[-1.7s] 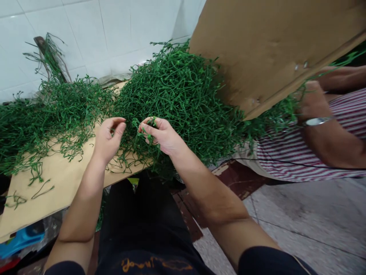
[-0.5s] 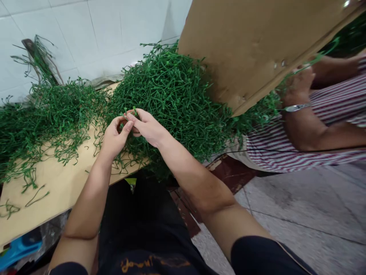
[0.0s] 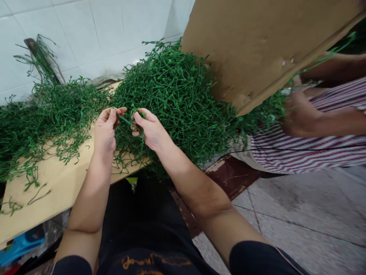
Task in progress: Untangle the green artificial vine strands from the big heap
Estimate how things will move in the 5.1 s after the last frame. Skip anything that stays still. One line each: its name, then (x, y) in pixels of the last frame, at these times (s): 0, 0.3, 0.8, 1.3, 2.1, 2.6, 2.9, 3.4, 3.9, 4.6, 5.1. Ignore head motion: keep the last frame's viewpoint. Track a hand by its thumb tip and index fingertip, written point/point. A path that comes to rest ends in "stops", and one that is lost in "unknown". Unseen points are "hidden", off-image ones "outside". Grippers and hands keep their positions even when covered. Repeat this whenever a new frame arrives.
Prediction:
green branched vine strand: (132, 118) (139, 115) (139, 107) (130, 113) (124, 115) (127, 117) (138, 104) (125, 117) (125, 126) (156, 117) (138, 104)
left hand: (114, 106)/(118, 114) (105, 105)/(113, 114) (108, 124)/(101, 116) (110, 113)/(114, 117) (111, 109)/(116, 117) (111, 104)/(115, 112) (118, 111)/(118, 113) (106, 106)/(109, 115) (77, 107)/(83, 117) (63, 108)/(71, 119) (86, 108)/(91, 120)
right hand: (130, 110)/(136, 116) (140, 93)/(138, 102) (132, 80)/(133, 95) (134, 88)/(126, 104) (129, 101)/(123, 111) unknown

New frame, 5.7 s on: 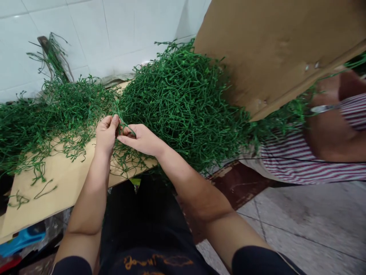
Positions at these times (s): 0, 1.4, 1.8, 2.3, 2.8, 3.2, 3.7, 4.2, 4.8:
green branched vine strand: (121, 121) (131, 112) (132, 113) (132, 111) (157, 89) (131, 103) (122, 116) (135, 109) (124, 83)
left hand: (119, 112)/(119, 124) (130, 121)/(125, 128) (133, 125)/(130, 130) (135, 118)/(129, 130) (127, 127)/(123, 138) (118, 126)/(113, 125) (131, 119)/(129, 123) (138, 132)/(134, 143) (120, 127)/(121, 141)
right hand: (116, 139)/(128, 140) (132, 124)/(141, 133) (133, 123)/(141, 132) (135, 120)/(141, 128) (151, 91)/(154, 103) (138, 106)/(135, 117) (132, 122)/(141, 131) (139, 108)/(142, 117) (123, 91)/(125, 101)

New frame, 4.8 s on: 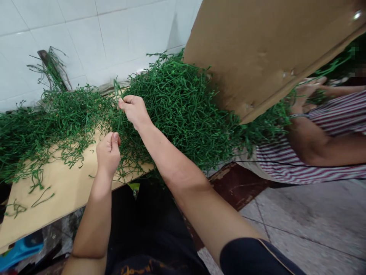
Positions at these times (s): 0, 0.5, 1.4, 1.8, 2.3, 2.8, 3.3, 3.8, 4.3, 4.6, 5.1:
green branched vine strand: (119, 93) (156, 62) (138, 124) (135, 129) (133, 136) (136, 128) (132, 125) (143, 116) (147, 95) (113, 145) (56, 188)
left hand: (115, 134)/(117, 147) (103, 151)/(107, 165) (120, 144)/(121, 142) (118, 138)/(118, 144) (105, 127)/(106, 134) (99, 130)/(100, 129) (128, 127)/(131, 127) (127, 137)/(131, 141) (128, 152)/(129, 149) (110, 151)/(115, 146) (29, 184)/(52, 191)
right hand: (118, 100)/(120, 110) (138, 66)/(140, 86) (118, 139)/(128, 137) (118, 136)/(127, 144) (122, 142)/(129, 153) (131, 139)/(137, 142) (130, 131)/(132, 143) (132, 124)/(144, 135) (146, 97)/(150, 117) (112, 160)/(119, 168) (109, 179)/(114, 184)

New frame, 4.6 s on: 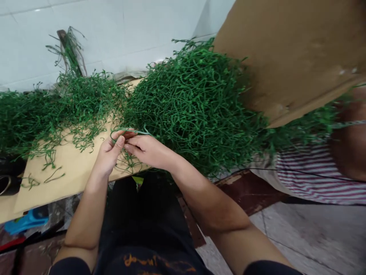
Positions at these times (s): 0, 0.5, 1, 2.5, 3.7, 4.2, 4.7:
green branched vine strand: (127, 132) (70, 166) (53, 266) hidden hidden hidden hidden
small tangle of green vines: hidden (119, 142) (119, 142) (110, 136) (110, 146) (110, 150) (116, 139)
left hand: (124, 137)/(128, 134) (46, 158)/(65, 168) (42, 211)/(42, 212) (102, 128)/(101, 126) (100, 93)/(101, 110) unknown
right hand: (123, 147)/(129, 156) (119, 166)/(122, 171) (123, 160)/(122, 159) (104, 121)/(110, 127) (109, 120)/(120, 132) (116, 129)/(126, 143) (125, 122)/(129, 132)

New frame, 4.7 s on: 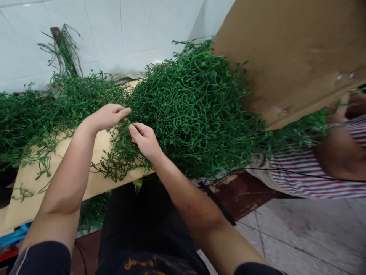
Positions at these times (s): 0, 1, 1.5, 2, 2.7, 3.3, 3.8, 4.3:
short green vine sprig: hidden (112, 123) (90, 111) (122, 46) hidden hidden hidden hidden
loose bunch of green vine strands: hidden hidden hidden hidden (104, 95) (96, 105) (104, 116) (108, 126)
left hand: (131, 112)/(127, 119) (102, 115)/(96, 137) (94, 120)/(96, 146) (125, 142)/(123, 157) (117, 118)/(103, 108) (82, 94)/(83, 96) (97, 102)/(88, 95) (106, 116)/(110, 112)
right hand: (129, 126)/(132, 136) (119, 121)/(120, 123) (76, 96)/(88, 100) (123, 51)/(125, 57) unknown

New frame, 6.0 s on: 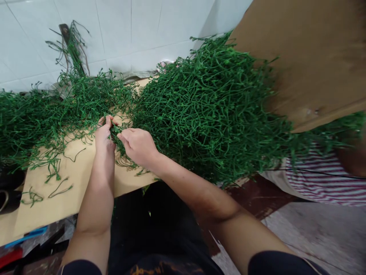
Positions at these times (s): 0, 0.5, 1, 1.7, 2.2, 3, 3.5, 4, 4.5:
loose bunch of green vine strands: (117, 136) (118, 138) (91, 134) (117, 136) (114, 137) (114, 140) (114, 140) (117, 140) (120, 139)
thin green vine strand: hidden (126, 133) (99, 186) hidden hidden hidden hidden hidden hidden
left hand: (110, 111)/(110, 119) (104, 110)/(107, 117) (81, 117)/(84, 124) (114, 111)/(111, 113) (107, 111)/(107, 116) (108, 114)/(109, 118) (109, 113)/(107, 119) unknown
right hand: (118, 136)/(121, 144) (128, 131)/(131, 142) (119, 169)/(122, 182) (123, 122)/(122, 126) (117, 128)/(118, 130) (117, 132)/(118, 140) (118, 137)/(122, 146) (141, 132)/(141, 141) (127, 130)/(131, 133)

